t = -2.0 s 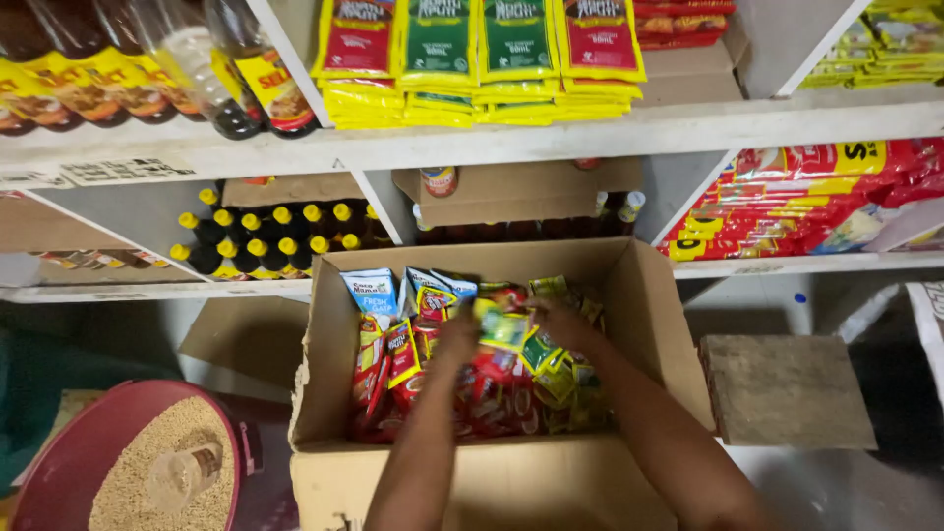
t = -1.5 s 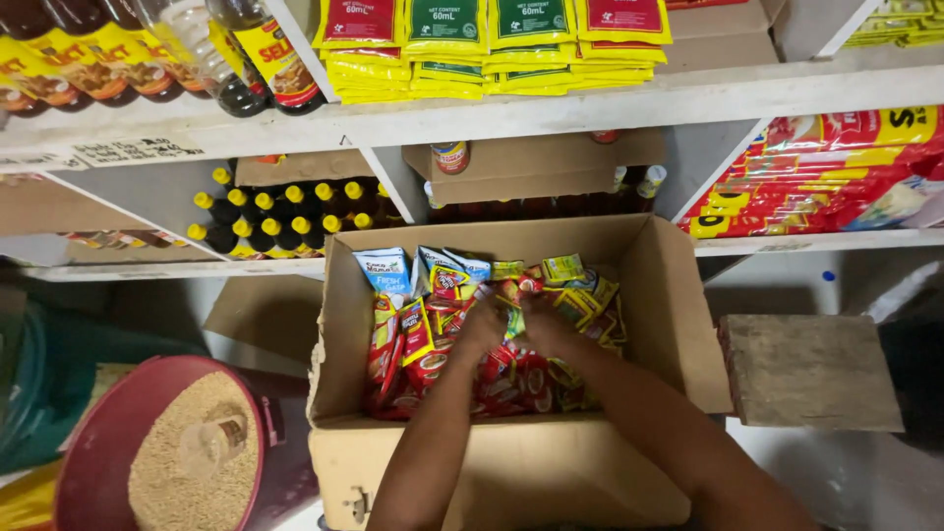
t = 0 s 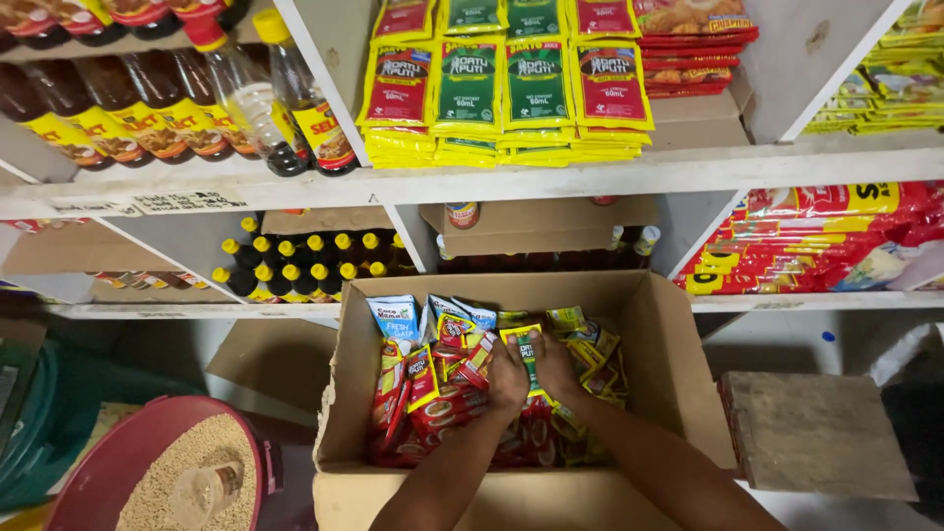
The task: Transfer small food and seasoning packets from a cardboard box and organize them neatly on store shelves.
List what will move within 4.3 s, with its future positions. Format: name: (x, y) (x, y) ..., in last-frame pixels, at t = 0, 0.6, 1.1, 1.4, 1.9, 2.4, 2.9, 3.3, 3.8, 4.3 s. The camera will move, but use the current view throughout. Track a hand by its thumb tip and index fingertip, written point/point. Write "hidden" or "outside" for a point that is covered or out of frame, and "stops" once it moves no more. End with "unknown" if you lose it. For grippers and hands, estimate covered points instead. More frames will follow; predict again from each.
green Datu Puti sachet with yellow border: (524, 358) (532, 343) (523, 312) (507, 237) (509, 38) outside (533, 11) (528, 9) (520, 10) (536, 3)
left hand: (512, 336)/(505, 342) (528, 360)/(525, 350) (505, 329)/(507, 333) (481, 262)/(480, 263) (471, 65)/(469, 52) (485, 10)/outside (485, 20)/(482, 19) (477, 31)/(477, 18) (479, 28)/(481, 25) (507, 168)/(505, 160)
right hand: (533, 331)/(530, 336) (543, 316)/(537, 324) (540, 282)/(535, 279) (526, 211)/(519, 209) outside outside outside outside (516, 1)/outside (544, 149)/(528, 146)

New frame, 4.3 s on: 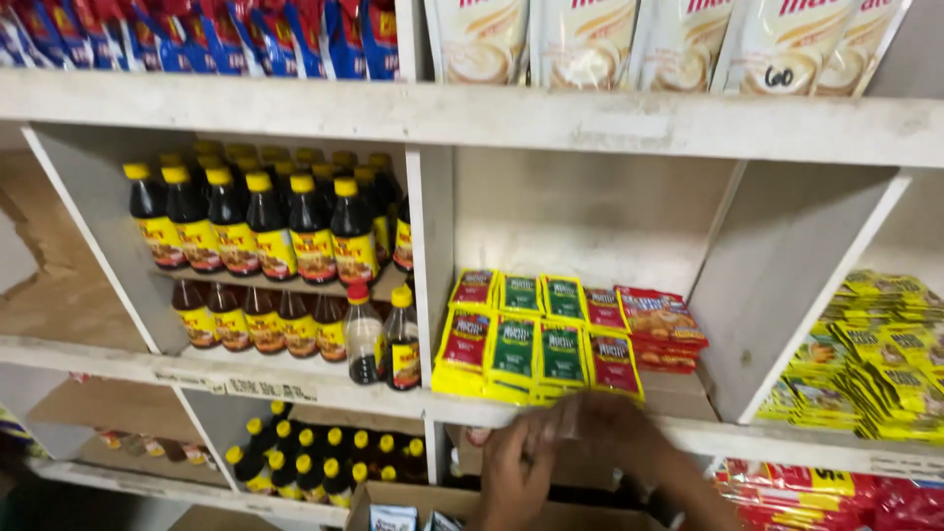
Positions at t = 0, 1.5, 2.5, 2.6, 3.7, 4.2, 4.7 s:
green Datu Puti sachet with yellow border: hidden outside outside outside outside outside (566, 479)
left hand: (547, 430)/(545, 423) outside outside outside outside outside (540, 506)/(545, 499)
right hand: (572, 416)/(558, 411) outside outside outside outside outside/(587, 525) (599, 473)/(589, 466)

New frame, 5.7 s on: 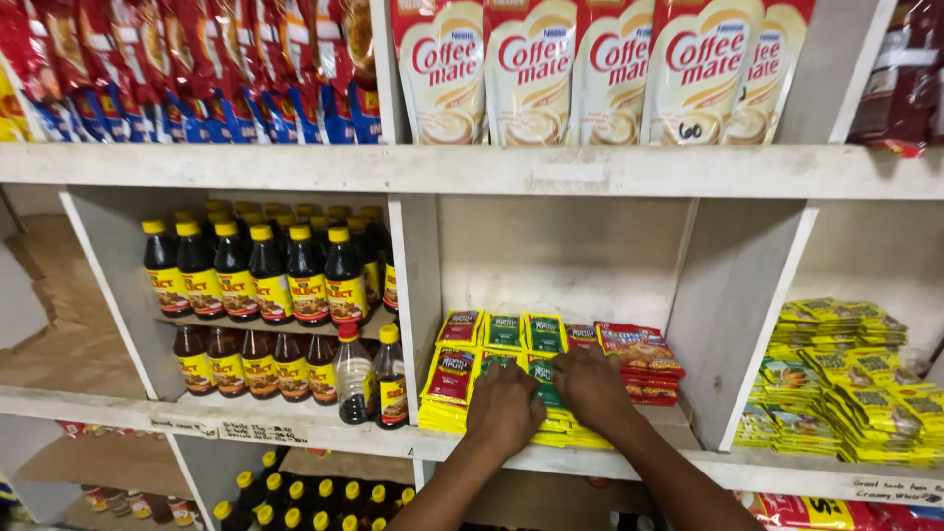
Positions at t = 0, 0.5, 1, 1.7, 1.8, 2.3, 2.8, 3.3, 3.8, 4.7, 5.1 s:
green Datu Puti sachet with yellow border: (544, 381) (552, 399) stops
green Datu Puti sachet with yellow border: outside outside outside outside outside outside outside outside outside (496, 394) (495, 387)
left hand: (537, 405)/(533, 391) (534, 404)/(527, 383) outside outside outside outside outside outside outside (475, 409)/(464, 399) (473, 399)/(469, 393)
right hand: (560, 376)/(560, 367) (581, 413)/(584, 377) outside outside outside outside outside outside outside (516, 361)/(516, 355) (515, 355)/(515, 353)

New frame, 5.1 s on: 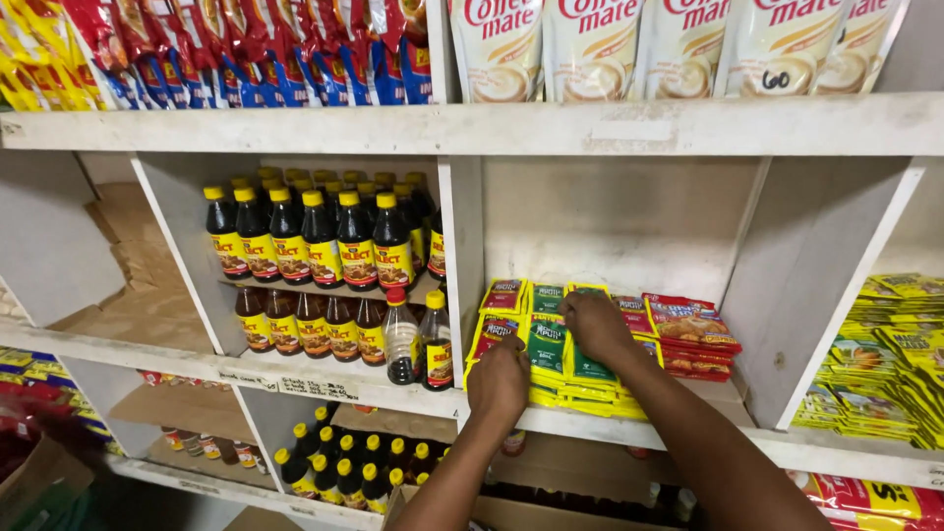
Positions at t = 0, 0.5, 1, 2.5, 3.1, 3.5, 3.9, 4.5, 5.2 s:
left hand: (525, 355)/(520, 349) (517, 350)/(515, 342) (546, 486)/(541, 484) outside outside outside outside outside outside
right hand: (566, 316)/(565, 314) (535, 352)/(538, 334) (541, 489)/(537, 493) outside outside outside outside outside outside

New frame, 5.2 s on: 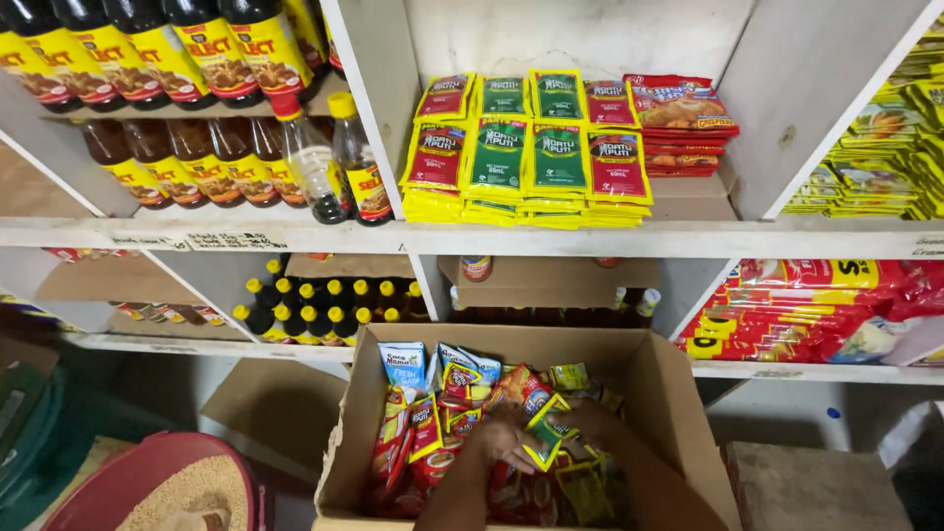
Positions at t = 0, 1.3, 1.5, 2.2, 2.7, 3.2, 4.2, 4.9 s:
green Datu Puti sachet with yellow border: (547, 431) (547, 383) (544, 363) (510, 146) (497, 89) (493, 85) stops
left hand: (547, 438)/(532, 412) (538, 403)/(537, 396) (535, 383)/(535, 385) (486, 172)/(474, 158) (460, 89)/(465, 94) (458, 93)/(463, 95) (507, 308)/(511, 289) (520, 410)/(518, 391)
right hand: (548, 421)/(539, 410) (558, 365)/(553, 366) (562, 343)/(554, 346) (535, 123)/(533, 124) (517, 66)/(521, 74) (498, 85)/(505, 74) (504, 310)/(500, 316) (570, 428)/(574, 430)

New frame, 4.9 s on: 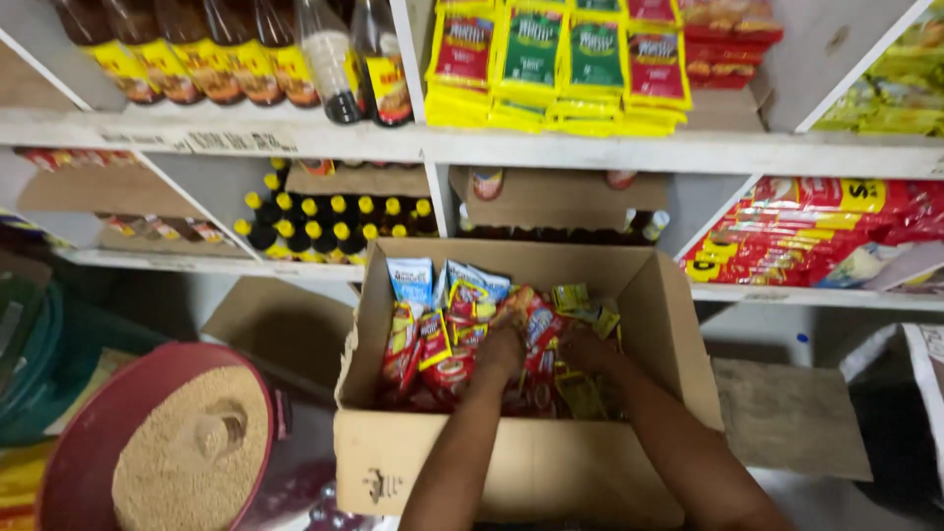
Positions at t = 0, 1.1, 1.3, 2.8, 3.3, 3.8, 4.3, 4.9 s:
red Datu Puti sachet with yellow border: hidden (557, 376) (559, 371) (530, 322) (513, 275) (470, 120) outside outside
left hand: (518, 336)/(516, 319) (544, 363)/(540, 342) (555, 382)/(561, 358) (525, 341)/(519, 326) (503, 298)/(504, 296) (446, 150)/(443, 137) outside outside
right hand: (563, 353)/(566, 355) (568, 375)/(572, 363) (568, 384)/(565, 378) (543, 312)/(538, 314) (535, 256)/(523, 259) (496, 93)/(491, 106) outside outside

